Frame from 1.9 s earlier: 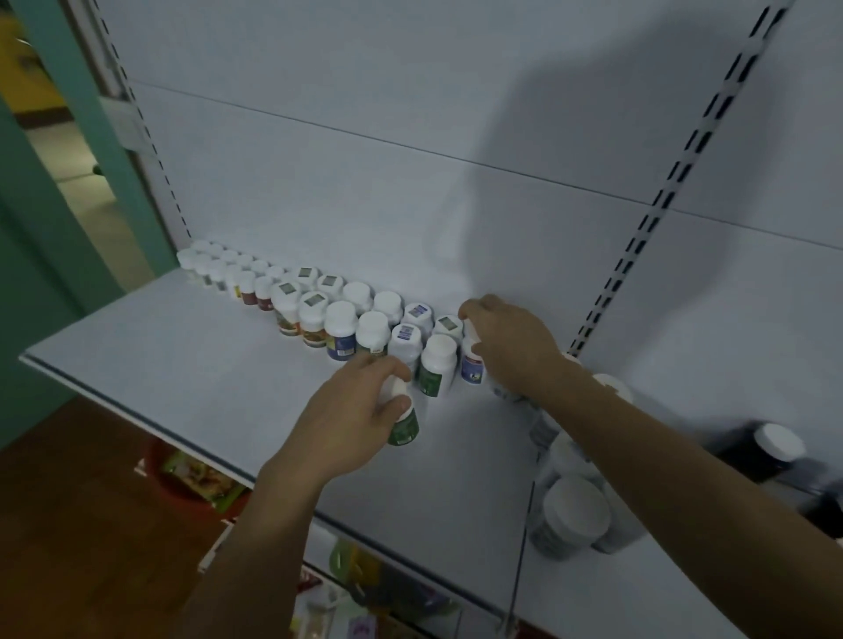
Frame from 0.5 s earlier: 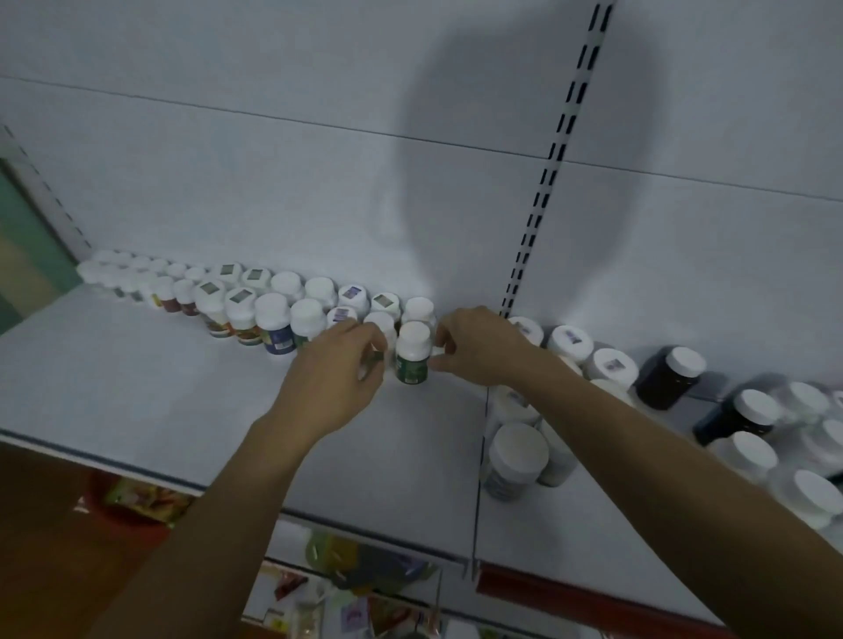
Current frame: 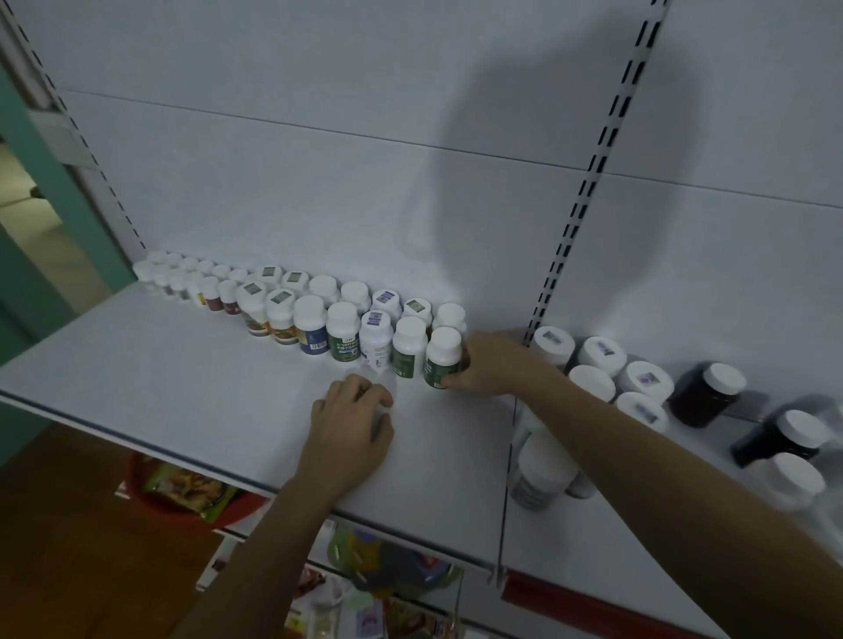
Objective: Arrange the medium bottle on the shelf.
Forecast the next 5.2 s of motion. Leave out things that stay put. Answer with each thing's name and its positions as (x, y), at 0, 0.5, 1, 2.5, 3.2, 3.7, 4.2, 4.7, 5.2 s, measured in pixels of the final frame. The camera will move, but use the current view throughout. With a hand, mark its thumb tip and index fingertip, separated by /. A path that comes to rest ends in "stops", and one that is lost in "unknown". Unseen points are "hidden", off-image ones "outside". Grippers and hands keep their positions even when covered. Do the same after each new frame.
plain white bottle: hidden hidden hidden (819, 375) (405, 384) (461, 376) (486, 363) stops
white bottle with dark blue and yellow label: hidden hidden hidden outside (539, 318) (479, 338) (480, 334) stops
left hand: (384, 418)/(386, 405) (411, 412)/(414, 390) (708, 356)/(711, 333) (837, 362)/outside (407, 370)/(409, 341) (470, 364)/(483, 345) (497, 351)/(510, 332) (726, 384)/(727, 355) (833, 418)/(834, 388)
right hand: (433, 380)/(466, 371) (496, 352)/(508, 333) (815, 403)/(831, 379) outside (556, 312)/(547, 272) (499, 333)/(495, 310) (643, 345)/(642, 317) outside outside

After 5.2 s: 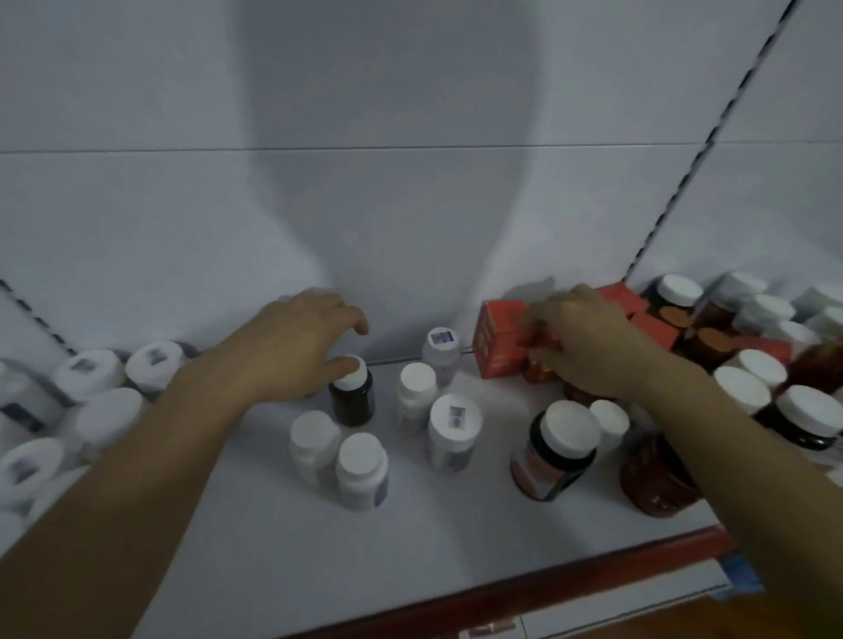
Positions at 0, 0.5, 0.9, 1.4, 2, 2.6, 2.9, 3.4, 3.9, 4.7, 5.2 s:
white bottle with blue label: (416, 395) (420, 388) (354, 337) outside outside outside outside (14, 422) (29, 428) (25, 422) (25, 422)
small white bottle with sticker on cap: (441, 353) (444, 344) (444, 314) (140, 353) outside (24, 406) (41, 398) (42, 386) (43, 375) stops
left hand: (359, 357)/(368, 324) (432, 399)/(445, 370) (339, 338)/(340, 297) outside outside outside outside (1, 432)/(22, 386) (11, 435)/(45, 380) (271, 368)/(289, 325) (350, 420)/(355, 420)
right hand: (532, 351)/(525, 329) (450, 359)/(428, 329) (454, 313)/(441, 285) (160, 304)/(146, 306) (1, 377)/outside (81, 377)/(32, 392) (71, 407)/(26, 362) (72, 356)/(72, 322) (164, 365)/(150, 345) (553, 365)/(535, 332) (438, 395)/(426, 377)

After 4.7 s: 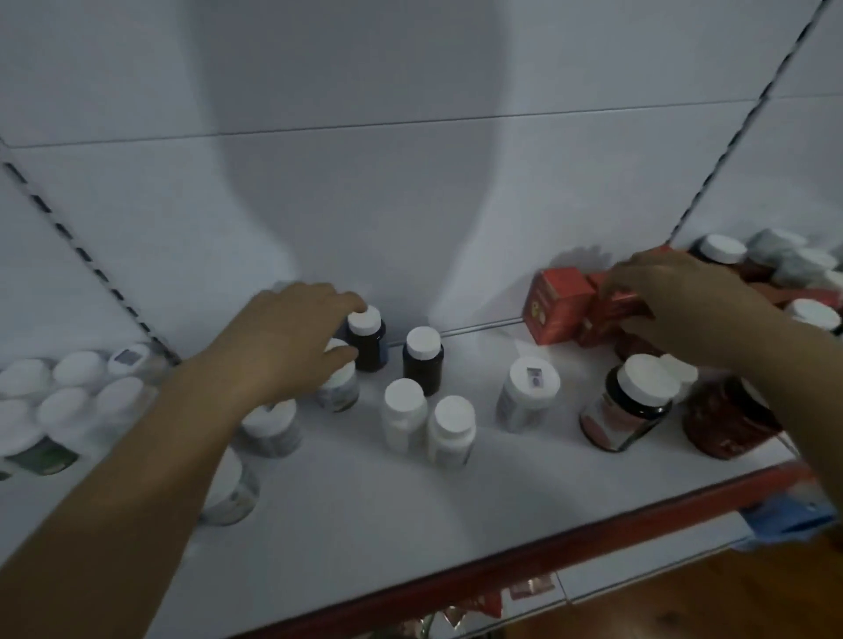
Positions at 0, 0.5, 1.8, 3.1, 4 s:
small white bottle with purple-blue label: (404, 414) (413, 407) outside (185, 395) (173, 399)
small white bottle with purple-blue label: (450, 431) (450, 431) (186, 348) (184, 356) (184, 356)
wide white jar with plain lid and yellowish label: (227, 487) (227, 487) (227, 487) (227, 487) (324, 438)
wide white jar with lid sticker: (157, 450) (157, 450) (157, 450) (157, 450) (249, 453)
wide white jar with lid sticker: (271, 427) (271, 427) (271, 427) (306, 445) hidden
white jar with plain lid: (215, 402) (215, 402) (215, 402) (266, 399) hidden
left hand: (360, 340)/(368, 300) (441, 383)/(442, 384) outside (167, 394)/(182, 356) (230, 457)/(235, 427)
right hand: (623, 322)/(602, 292) (526, 354)/(510, 339) (193, 340)/(167, 316) (234, 409)/(228, 394) (273, 413)/(280, 399)

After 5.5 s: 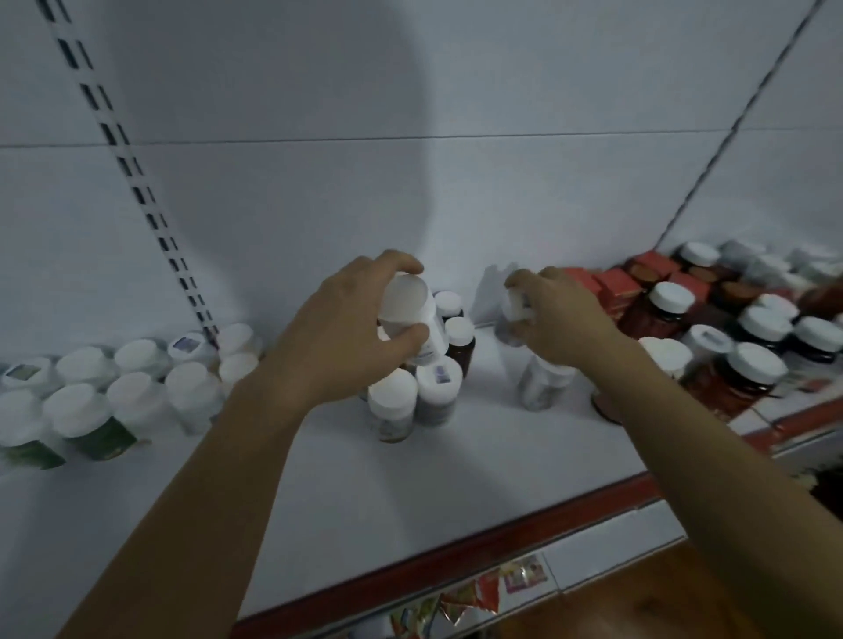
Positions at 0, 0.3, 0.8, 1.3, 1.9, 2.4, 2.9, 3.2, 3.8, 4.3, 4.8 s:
small white bottle with barcode: hidden hidden (672, 362) (675, 368) (724, 264) (738, 266) (715, 246) (670, 255) (617, 277) (383, 310) (267, 445)
white jar with printed label and lid sticker: (706, 345) (706, 345) (706, 345) (706, 345) (706, 345) (706, 345) (706, 345) (703, 341) (723, 316) (541, 257) (353, 315)
wide white jar with plain lid: (411, 316) (499, 357) (499, 367) (499, 376) stops
wide white jar with lid sticker: (515, 314) (512, 333) stops
left hand: (425, 332)/(422, 270) (500, 372)/(521, 331) (588, 346)/(584, 311) (672, 367)/(691, 351) (718, 275)/(730, 247) (734, 277)/(739, 248) (708, 258)/(723, 223) (666, 270)/(680, 233) (612, 292)/(622, 256) (379, 326)/(381, 277) (276, 451)/(280, 409)
right hand: (510, 325)/(512, 285) (549, 313)/(549, 288) (685, 299)/(668, 287) (812, 273)/(779, 270) (769, 307)/(751, 293) (779, 321)/(751, 290) (784, 299)/(759, 277) (722, 340)/(691, 324) (752, 317)/(719, 284) (577, 254)/(559, 214) (369, 301)/(350, 266)

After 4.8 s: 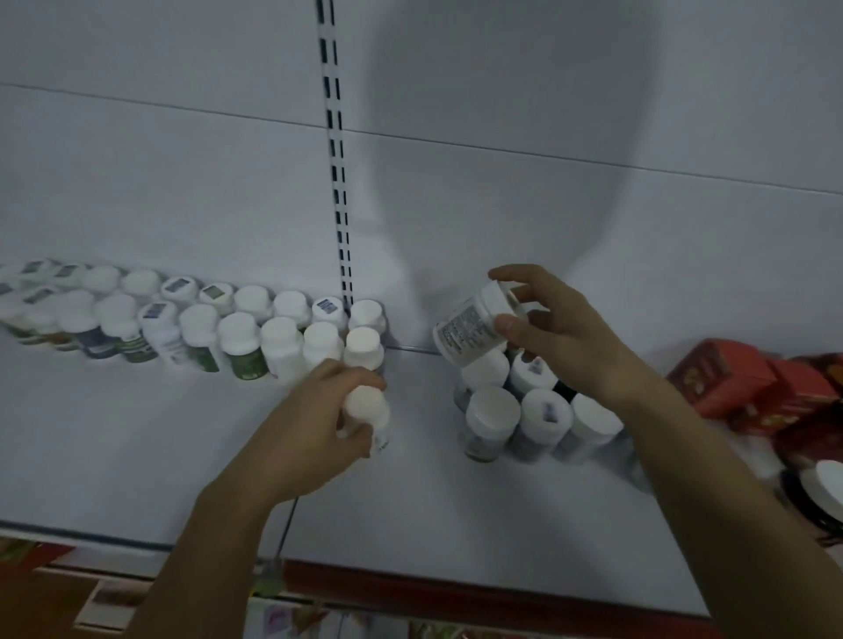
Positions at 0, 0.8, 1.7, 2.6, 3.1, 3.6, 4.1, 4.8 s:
small white bottle with barcode: (366, 418) (374, 406) (416, 327) (404, 322) stops
white jar with printed label and lid sticker: (477, 324) (485, 420) (485, 420) (485, 420) (485, 420) (485, 420) (517, 412) (516, 413)
small dark bottle with white cap: hidden hidden (576, 375) (578, 323) (406, 367) stops
small dark bottle with white cap and blue label: (580, 348) (580, 348) (580, 348) (580, 348) (580, 348) (584, 348) (532, 293) (446, 342)
left hand: (372, 427)/(387, 390) (377, 417)/(385, 377) (436, 325)/(444, 301) (499, 361)/(499, 346) (401, 421)/(404, 411) (469, 422)/(467, 410) (494, 440)/(492, 381) (449, 470)/(458, 417)
right hand: (499, 315)/(491, 277) (496, 372)/(487, 346) (576, 379)/(554, 353) (607, 301)/(595, 278) (405, 357)/(407, 325) (603, 370)/(569, 333) (555, 294)/(545, 254) (517, 325)/(499, 298)

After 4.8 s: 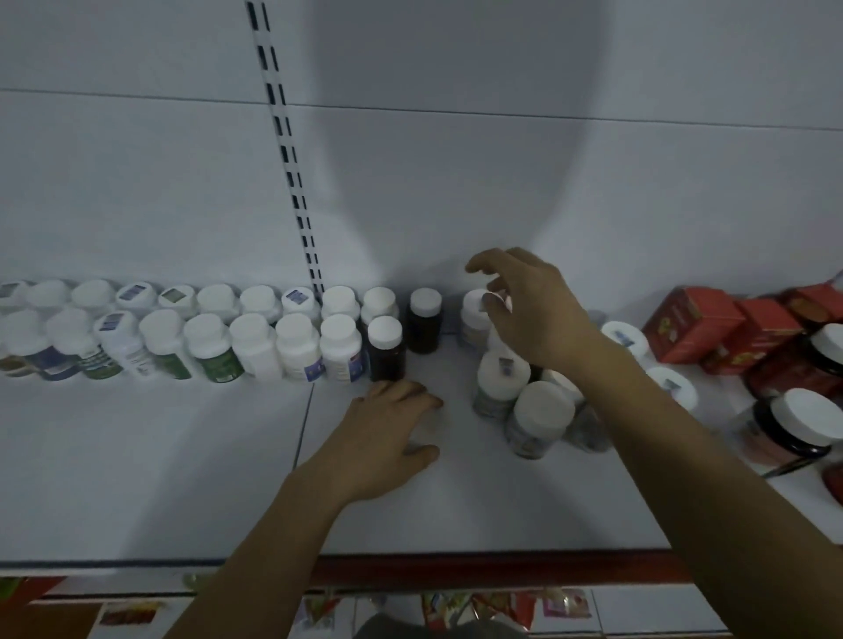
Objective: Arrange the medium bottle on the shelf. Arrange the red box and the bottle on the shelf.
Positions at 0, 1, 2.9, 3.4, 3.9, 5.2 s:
left hand: (440, 446)/(444, 393) (585, 377)/(561, 313) unknown
right hand: (493, 294)/(472, 269) (775, 371)/(744, 311) outside outside outside outside

